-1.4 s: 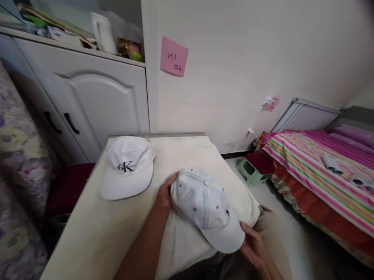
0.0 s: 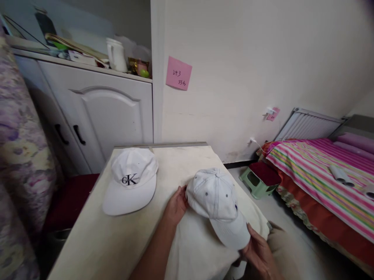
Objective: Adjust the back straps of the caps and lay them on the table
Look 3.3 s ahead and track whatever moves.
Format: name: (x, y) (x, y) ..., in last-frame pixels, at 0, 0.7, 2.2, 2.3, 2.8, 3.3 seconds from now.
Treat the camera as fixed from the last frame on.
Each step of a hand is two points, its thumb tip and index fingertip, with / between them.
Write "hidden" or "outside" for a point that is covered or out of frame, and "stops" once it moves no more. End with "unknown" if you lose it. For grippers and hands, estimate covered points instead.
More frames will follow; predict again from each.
pale blue-white cap with small polo logo: (217, 205) (204, 152) (209, 155) stops
right hand: (245, 225)/(240, 217) (215, 163)/(215, 159) (217, 171)/(218, 169) (217, 171)/(219, 169) (216, 171)/(217, 169) (221, 165)/(217, 163)

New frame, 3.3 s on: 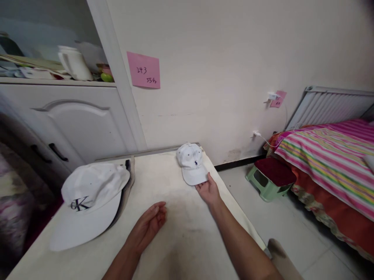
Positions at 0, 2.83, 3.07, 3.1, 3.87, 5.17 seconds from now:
left hand: (160, 208)/(163, 203) (191, 178)/(190, 176) (192, 179)/(189, 177) (192, 180)/(189, 177) (188, 189)/(190, 185) outside/(165, 257)

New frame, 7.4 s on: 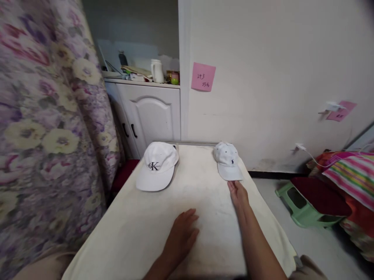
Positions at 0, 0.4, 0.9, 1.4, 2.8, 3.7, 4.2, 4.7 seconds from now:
white cap with black CK logo: (157, 165) (157, 165) (157, 165) (157, 165) (158, 158) (211, 194) (210, 213) (217, 218)
left hand: (195, 230)/(198, 218) (152, 201)/(150, 195) (148, 195)/(146, 192) (147, 196)/(147, 193) (147, 173)/(148, 167) (211, 221)/(206, 206) (191, 205)/(195, 199) (189, 200)/(194, 188)
right hand: (234, 179)/(235, 178) (225, 190)/(226, 187) (225, 189)/(227, 187) (225, 188)/(227, 187) (224, 188)/(225, 187) (232, 183)/(221, 180) (232, 194)/(224, 190) (255, 201)/(246, 195)

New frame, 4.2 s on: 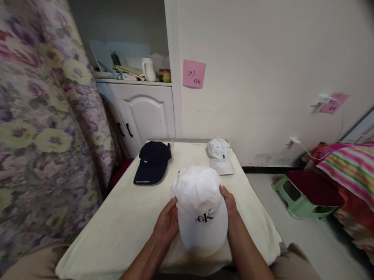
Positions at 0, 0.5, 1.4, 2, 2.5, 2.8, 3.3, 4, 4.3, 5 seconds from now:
white cap with black CK logo: (200, 207) (204, 210) (210, 239) (211, 225) (215, 243) (213, 244) (214, 242) (214, 244) (214, 245) (214, 248)
left hand: (179, 199)/(184, 193) (173, 192)/(181, 182) (186, 214)/(185, 213) (192, 200)/(193, 204) (202, 214)/(199, 222) (201, 216)/(202, 219) (198, 212)/(201, 217) (195, 214)/(197, 218) (196, 215)/(195, 221) (201, 215)/(199, 220)
right hand: (219, 187)/(212, 183) (237, 192)/(230, 186) (244, 219)/(236, 217) (236, 209)/(233, 207) (229, 220)/(228, 219) (226, 212)/(227, 210) (230, 198)/(229, 199) (233, 206)/(228, 208) (240, 199)/(227, 201) (215, 209)/(215, 222)

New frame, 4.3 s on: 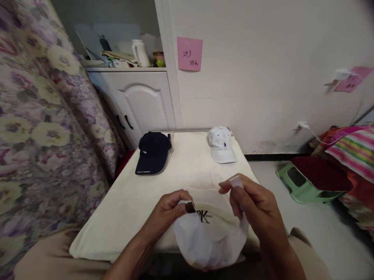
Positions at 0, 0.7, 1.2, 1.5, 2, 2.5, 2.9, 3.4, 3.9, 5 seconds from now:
right hand: (235, 188)/(221, 190) (210, 197)/(210, 211) (205, 198)/(204, 210) (205, 199)/(205, 208) (204, 201)/(204, 210) (203, 202)/(205, 211) (202, 201)/(205, 212) (200, 204)/(202, 212) (201, 205)/(203, 212) (199, 206)/(201, 209)

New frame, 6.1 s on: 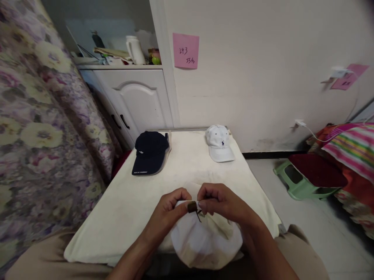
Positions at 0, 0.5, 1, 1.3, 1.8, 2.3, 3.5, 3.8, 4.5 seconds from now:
right hand: (199, 207)/(202, 207) (199, 206)/(200, 206) (199, 204)/(200, 205) (198, 205)/(200, 205) (198, 204)/(200, 205) (198, 207)/(200, 207) (197, 199)/(198, 199) (194, 201)/(199, 196) (198, 204)/(202, 211)

